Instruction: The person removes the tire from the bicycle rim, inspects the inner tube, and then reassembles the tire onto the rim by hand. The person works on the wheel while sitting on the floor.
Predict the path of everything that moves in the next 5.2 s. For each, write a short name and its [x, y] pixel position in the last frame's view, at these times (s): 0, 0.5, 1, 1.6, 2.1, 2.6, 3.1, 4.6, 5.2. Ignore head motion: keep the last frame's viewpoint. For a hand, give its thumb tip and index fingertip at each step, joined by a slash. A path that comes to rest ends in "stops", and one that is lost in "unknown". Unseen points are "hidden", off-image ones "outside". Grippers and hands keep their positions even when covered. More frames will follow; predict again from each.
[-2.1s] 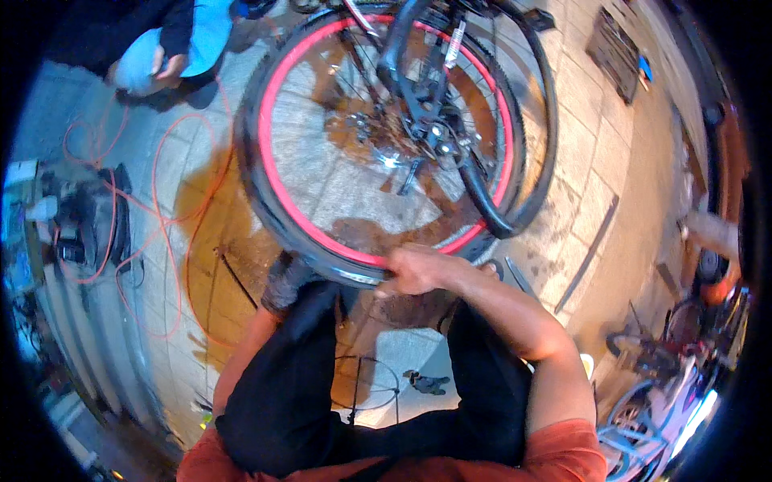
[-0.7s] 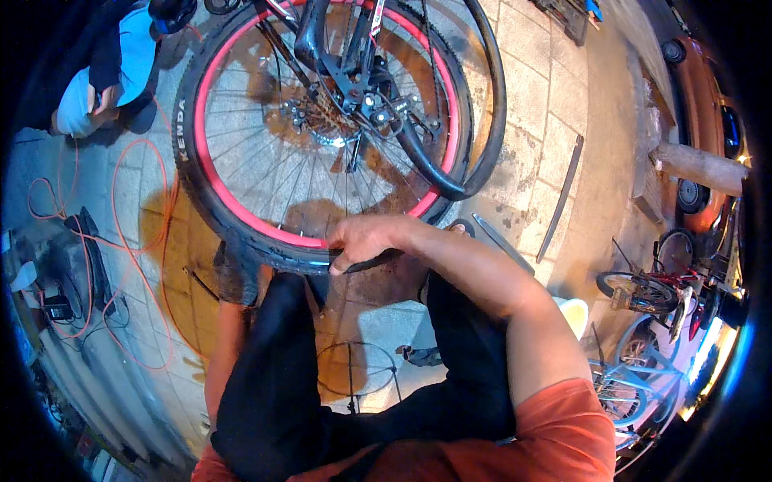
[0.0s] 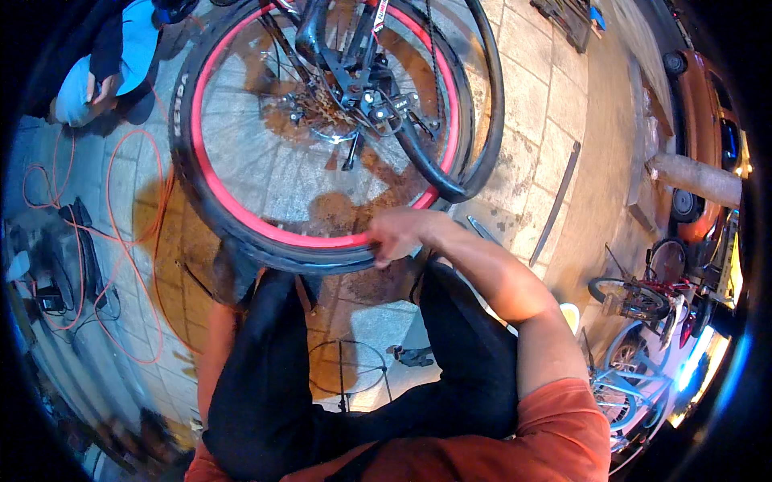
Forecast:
left hand: [232, 237]/[248, 225] [248, 241]/[250, 228] [230, 237]/[233, 228] [246, 234]/[255, 229] [206, 219]/[220, 205] [224, 230]/[228, 222] [235, 232]/[249, 221] [227, 235]/[233, 222] [187, 210]/[207, 192]
right hand: [380, 265]/[376, 252] [345, 273]/[348, 259] [396, 258]/[399, 242] [310, 271]/[309, 256] [354, 272]/[352, 259] [354, 273]/[350, 259] [347, 274]/[343, 258] [306, 272]/[311, 255] [357, 272]/[355, 255]

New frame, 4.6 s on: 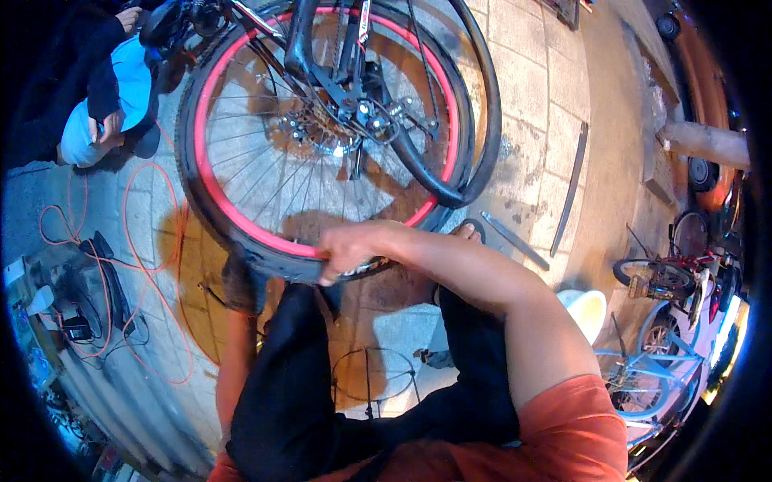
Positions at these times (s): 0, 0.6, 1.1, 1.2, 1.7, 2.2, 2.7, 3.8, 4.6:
bicycle wheel with red rim and black tire: [326, 135] [330, 139] [328, 142] [325, 146] [316, 149] [323, 145] [332, 132] stops
black inner tube: [493, 108] [493, 108] [493, 108] [493, 108] [493, 108] [493, 108] [493, 108] [545, 104] [457, 73]
left hand: [245, 254]/[251, 241] [204, 233]/[222, 214] [260, 262]/[254, 252] [254, 263]/[252, 251] [248, 260]/[246, 250] [281, 257]/[283, 251] [287, 278]/[278, 276] [273, 61]/[270, 43] [233, 174]/[236, 160]
right hand: [323, 284]/[328, 267] [374, 280]/[371, 264] [364, 282]/[362, 268] [379, 280]/[377, 265] [419, 260]/[411, 248] [380, 281]/[389, 263] [509, 160]/[515, 160] [528, 107]/[528, 105] [499, 196]/[490, 119]

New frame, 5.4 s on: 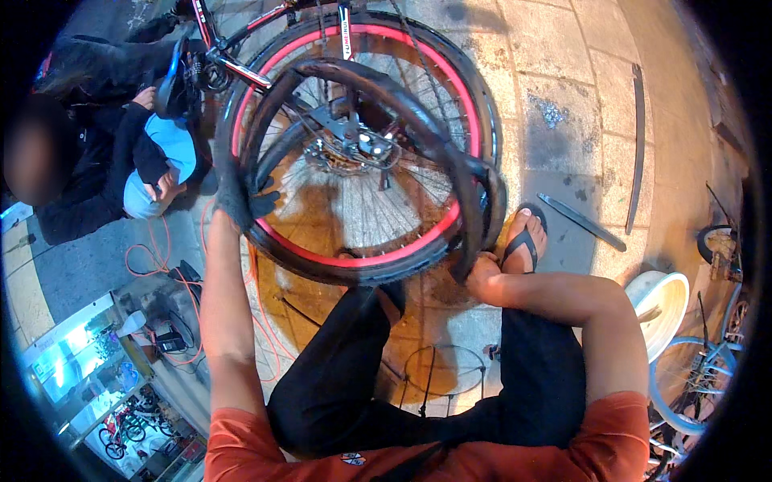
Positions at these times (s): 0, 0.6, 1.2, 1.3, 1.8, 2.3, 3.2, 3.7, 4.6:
black inner tube: [392, 99] [349, 115] [351, 354] [347, 347] [363, 338] [381, 320] [339, 288] [360, 203] [350, 286]
left hand: [226, 150]/[262, 165] [223, 177]/[218, 159] [207, 246]/[219, 237] [207, 249]/[219, 238] [196, 253]/[211, 234] [210, 229]/[225, 229] [270, 264]/[260, 258] [193, 150]/[191, 152] [225, 221]/[210, 210]
right hand: [477, 286]/[477, 282] [484, 294]/[483, 289] [455, 158]/[463, 147] [462, 134]/[467, 126] [466, 126]/[473, 119] [489, 102]/[499, 105] [455, 104]/[470, 100] [527, 97]/[541, 104] [449, 83]/[456, 74]

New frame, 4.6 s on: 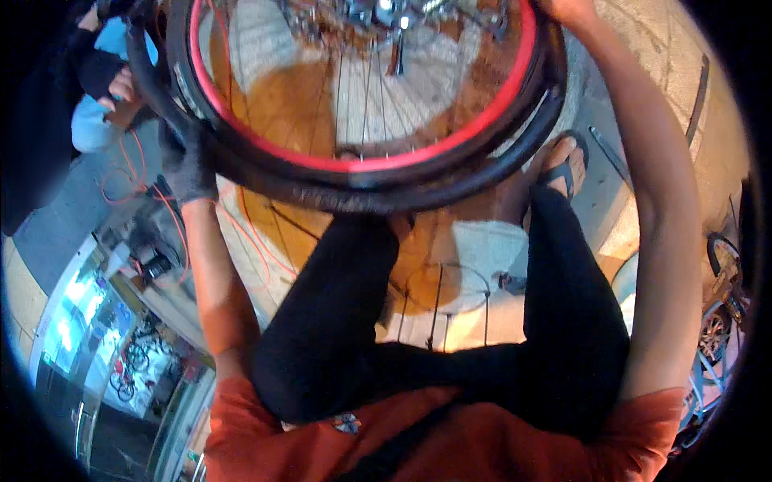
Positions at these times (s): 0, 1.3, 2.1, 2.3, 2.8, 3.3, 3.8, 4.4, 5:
bicycle wheel with red rim and black tire: [362, 30] [362, 30] [362, 30] [362, 51] [352, 77] [364, 69] [372, 63] [373, 49] [380, 35]
black inner tube: [362, 200] [370, 176] [373, 186] [376, 165] [359, 215] [344, 203] [344, 199] [336, 202] [332, 190]
left hand: [196, 123]/[177, 112] [186, 47]/[137, 43] [256, 187]/[267, 171] [368, 186]/[380, 174] [345, 190]/[345, 177] [369, 184]/[369, 176] [383, 190]/[378, 174] [381, 179]/[381, 166] [385, 176]/[387, 159]
right hand: outside [580, 93]/[583, 102] [463, 157]/[442, 135] [454, 113]/[440, 87] [426, 212]/[419, 200] [408, 209]/[395, 194] [394, 200]/[384, 186] [388, 212]/[374, 201] [381, 205]/[365, 194]

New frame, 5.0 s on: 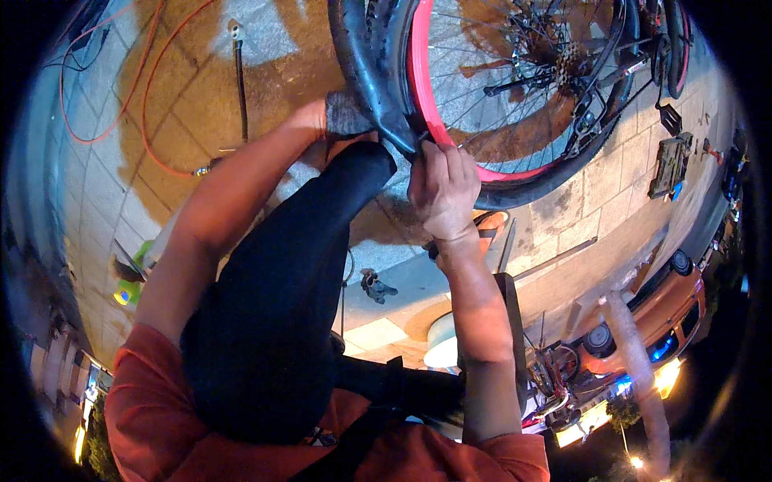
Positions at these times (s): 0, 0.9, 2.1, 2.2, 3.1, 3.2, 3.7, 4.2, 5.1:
bicycle wheel with red rim and black tire: [519, 70] [509, 71] [517, 75] [518, 77] [524, 64] [527, 65] [528, 65] [525, 67] [575, 101]
black inner tube: [380, 102] [376, 112] [383, 103] [385, 105] [389, 94] [393, 88] [398, 93] [388, 93] [403, 94]
left hand: [372, 126]/[385, 116] [396, 144]/[405, 133] [408, 147]/[417, 121] [409, 150]/[419, 125] [400, 127]/[410, 116] [399, 124]/[409, 112] [409, 125]/[418, 108] [400, 130]/[398, 106] [402, 107]/[390, 100]
right hand: [420, 161]/[425, 142] [424, 168]/[438, 154] [433, 159]/[463, 139] [428, 158]/[464, 131] [430, 143]/[466, 114] [429, 140]/[463, 112] [433, 142]/[465, 118] [428, 140]/[455, 128] [464, 188]/[474, 167]

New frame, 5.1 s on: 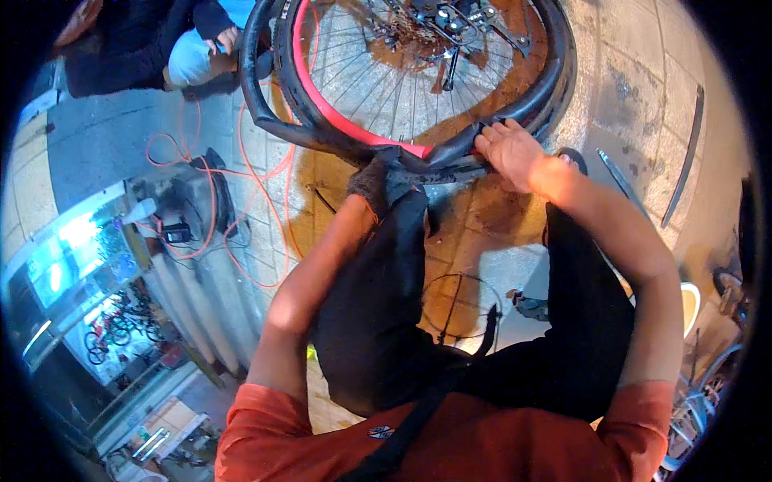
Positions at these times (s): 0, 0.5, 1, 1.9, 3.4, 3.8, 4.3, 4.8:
bicycle wheel with red rim and black tire: [420, 51] [432, 49] [435, 57] [425, 54] [425, 71] [432, 72] [433, 73] [433, 67]
black inner tube: [392, 154] [386, 153] [391, 161] [371, 155] [358, 137] stops
left hand: [403, 160]/[404, 160] [389, 152]/[391, 156] [350, 143]/[342, 142] [362, 160]/[366, 157] [363, 140]/[359, 141] [363, 136]/[359, 140] [359, 135]/[357, 140] [368, 129]/[364, 134]
right hand: [500, 171]/[491, 149] [464, 176]/[479, 165] [468, 188]/[484, 176] [440, 159]/[454, 150] [421, 167]/[421, 145] [444, 161]/[452, 149] [435, 172]/[433, 171] [405, 173]/[402, 166]

